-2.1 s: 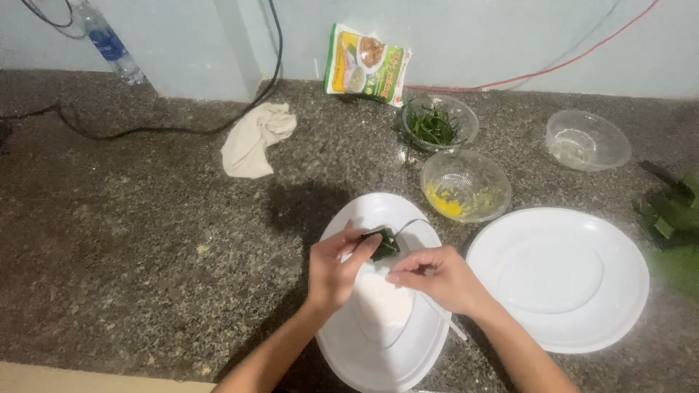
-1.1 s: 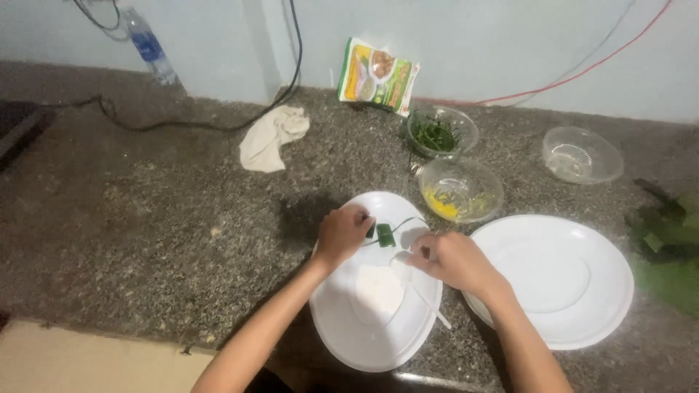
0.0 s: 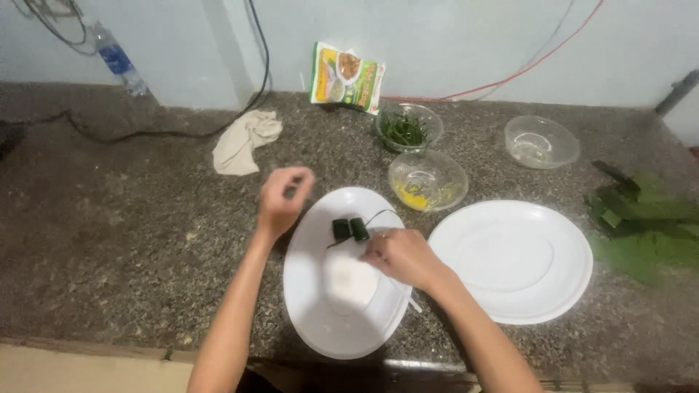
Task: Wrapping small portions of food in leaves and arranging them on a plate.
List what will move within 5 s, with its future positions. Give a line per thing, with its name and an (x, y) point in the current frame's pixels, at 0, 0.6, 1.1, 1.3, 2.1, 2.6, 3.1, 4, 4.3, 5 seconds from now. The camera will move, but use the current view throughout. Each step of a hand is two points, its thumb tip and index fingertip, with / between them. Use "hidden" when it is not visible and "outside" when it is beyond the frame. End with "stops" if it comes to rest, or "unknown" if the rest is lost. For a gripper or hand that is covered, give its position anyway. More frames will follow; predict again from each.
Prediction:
small green leaf-wrapped parcel: (341, 229) (335, 229) (334, 228) (334, 230) (336, 229) (337, 230) (336, 230) (335, 231) (332, 230) (326, 231)
left hand: (312, 177)/(314, 174) (341, 249)/(332, 222) (325, 224)/(323, 219) (329, 222)/(327, 223) (328, 228)/(328, 226) (326, 213)/(333, 208) (321, 215)/(331, 208) (325, 219)/(334, 207) (321, 222)/(330, 211) (318, 226)/(319, 222)
right hand: (364, 257)/(366, 257) (343, 242)/(350, 217) (344, 228)/(347, 221) (345, 228)/(347, 224) (347, 231)/(350, 227) (348, 231)/(351, 226) (346, 232)/(353, 223) (350, 233)/(352, 227) stops

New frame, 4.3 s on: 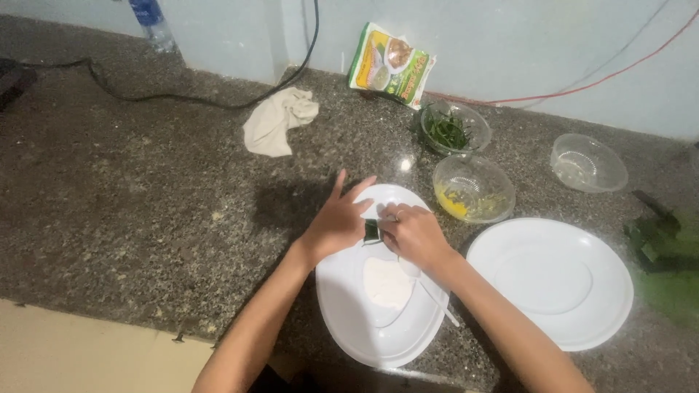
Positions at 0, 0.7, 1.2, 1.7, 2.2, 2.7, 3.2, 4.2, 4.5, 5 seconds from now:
small green leaf-wrapped parcel with tie: hidden hidden hidden hidden (397, 232) (380, 232) (380, 232) hidden hidden (388, 233)
left hand: (359, 220)/(368, 209) (358, 225)/(358, 220) (356, 213)/(358, 215) (351, 212)/(355, 215) (350, 216)/(364, 208) (352, 221)/(353, 228) (353, 224)/(351, 231) (351, 223)/(351, 230) (351, 223)/(350, 228) (364, 243)/(359, 225)
right hand: (383, 236)/(386, 231) (384, 236)/(384, 230) (382, 234)/(383, 231) (381, 237)/(385, 234) (381, 242)/(386, 224) (366, 243)/(370, 221) (368, 243)/(372, 226) (378, 234)/(384, 231) (381, 232)/(386, 230) (377, 244)/(379, 227)

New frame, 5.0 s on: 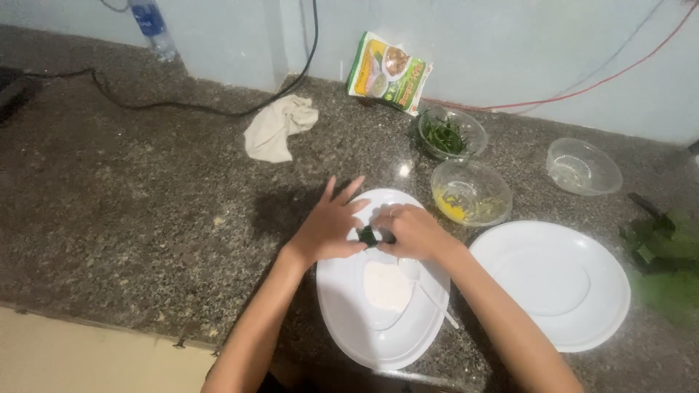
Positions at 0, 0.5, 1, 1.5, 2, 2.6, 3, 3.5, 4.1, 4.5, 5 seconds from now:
small green leaf-wrapped parcel with tie: (388, 237) (386, 235) (387, 234) (387, 234) hidden hidden hidden hidden (388, 231) (401, 247) (401, 247)
left hand: (363, 247)/(359, 230) (362, 246)/(358, 233) (361, 243)/(359, 224) (356, 233)/(355, 232) (352, 227)/(348, 232) (351, 225)/(346, 233) (342, 222)/(341, 223) (345, 211)/(339, 203) (346, 213)/(335, 214) (338, 191)/(335, 195) (361, 208)/(344, 221)
right hand: (377, 248)/(378, 232) (375, 249)/(378, 233) (375, 246)/(379, 233) (378, 241)/(380, 232) (380, 235)/(385, 237) (385, 235)/(388, 234) (384, 236)/(389, 233) (365, 249)/(364, 219) (367, 248)/(372, 224) (480, 141)/(476, 143) (467, 134)/(471, 131)

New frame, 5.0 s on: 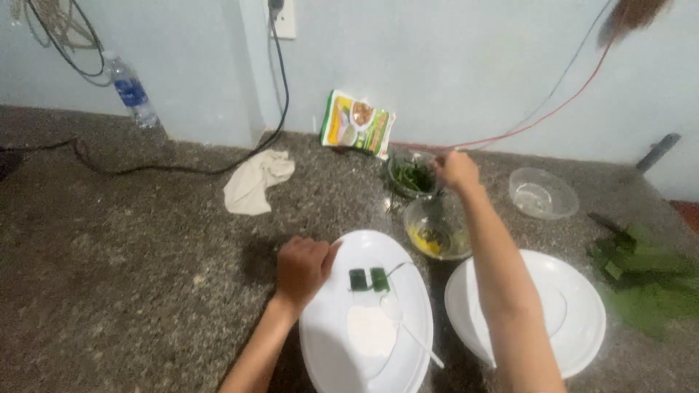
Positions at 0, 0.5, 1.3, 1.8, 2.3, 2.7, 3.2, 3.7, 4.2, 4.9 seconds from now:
white plastic spoon: (413, 336) (413, 336) (413, 336) (413, 336) (413, 336) (413, 336) (413, 336) (413, 336) (413, 336) (382, 305)
rectangular banana leaf strip: hidden hidden hidden hidden (696, 300) (651, 273) (526, 301) (516, 315) stops
white oval plate: (524, 316) (524, 316) (524, 316) (524, 316) (524, 316) (524, 316) (524, 316) (535, 324) (505, 336) (505, 336)
left hand: (338, 248)/(323, 263) (344, 252)/(345, 257) (351, 250)/(347, 235) unknown
right hand: (432, 170)/(435, 167) (426, 149)/(439, 153) outside outside outside (688, 275)/(695, 282) (554, 287)/(556, 292) (576, 287)/(585, 298) (573, 280)/(575, 289) (394, 326)/(404, 323)

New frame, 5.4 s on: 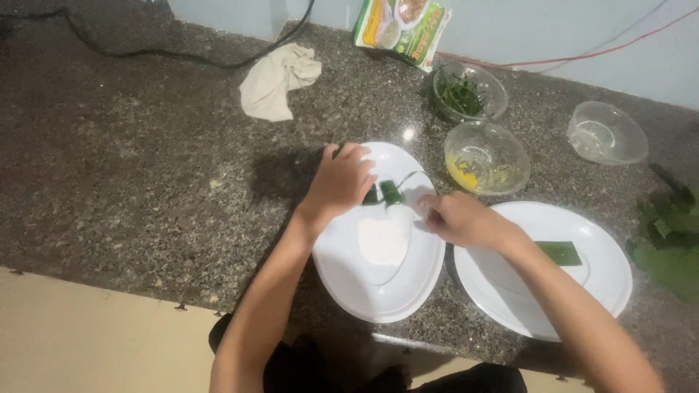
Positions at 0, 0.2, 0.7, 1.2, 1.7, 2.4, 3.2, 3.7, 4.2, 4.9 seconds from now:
white plastic spoon: (408, 212) (409, 208) (409, 216) (407, 218) (398, 230) (401, 225) (412, 213) (540, 242) (575, 249) (574, 227)
rectangular banana leaf strip: (555, 253) (555, 253) (555, 253) (555, 253) (555, 253) (555, 253) (555, 253) (555, 253) (551, 259) (567, 283)
left hand: (373, 177)/(371, 167) (374, 178)/(372, 159) (358, 164)/(343, 144) (353, 158)/(342, 165) (352, 159)/(340, 165) (351, 161)/(338, 165) (387, 161)/(372, 155) (457, 218)/(453, 204) (533, 257)/(519, 243) (556, 287)/(535, 268)
right hand: (427, 228)/(422, 217) (429, 220)/(424, 214) (410, 212)/(413, 212) (407, 219)/(406, 221) (395, 228)/(403, 227) (395, 228)/(414, 225) (413, 206)/(419, 207) (564, 236)/(555, 240) (610, 249)/(595, 254) (615, 235)/(606, 237)

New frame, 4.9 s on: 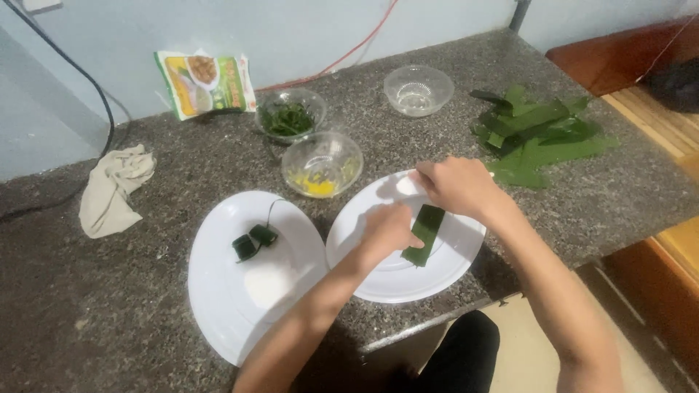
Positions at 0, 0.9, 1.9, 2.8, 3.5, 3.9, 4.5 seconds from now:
white plastic spoon: (411, 184) (343, 214) (287, 218) (276, 213) (284, 210) (278, 204) (272, 205)
rectangular banana leaf strip: (423, 235) (327, 217) (272, 216) (261, 220) (254, 220) (248, 217) (244, 217)
left hand: (420, 242)/(400, 235) (335, 229)/(330, 202) (282, 228)/(285, 215) (269, 225)/(278, 215) (268, 233)/(268, 212) (262, 232)/(258, 211) (258, 232)/(256, 210)
right hand: (421, 181)/(423, 184) (345, 206)/(361, 212) (277, 216)/(308, 208) (274, 214)/(304, 209) (279, 217)/(310, 208) (282, 212)/(302, 211) (272, 211)/(295, 208)

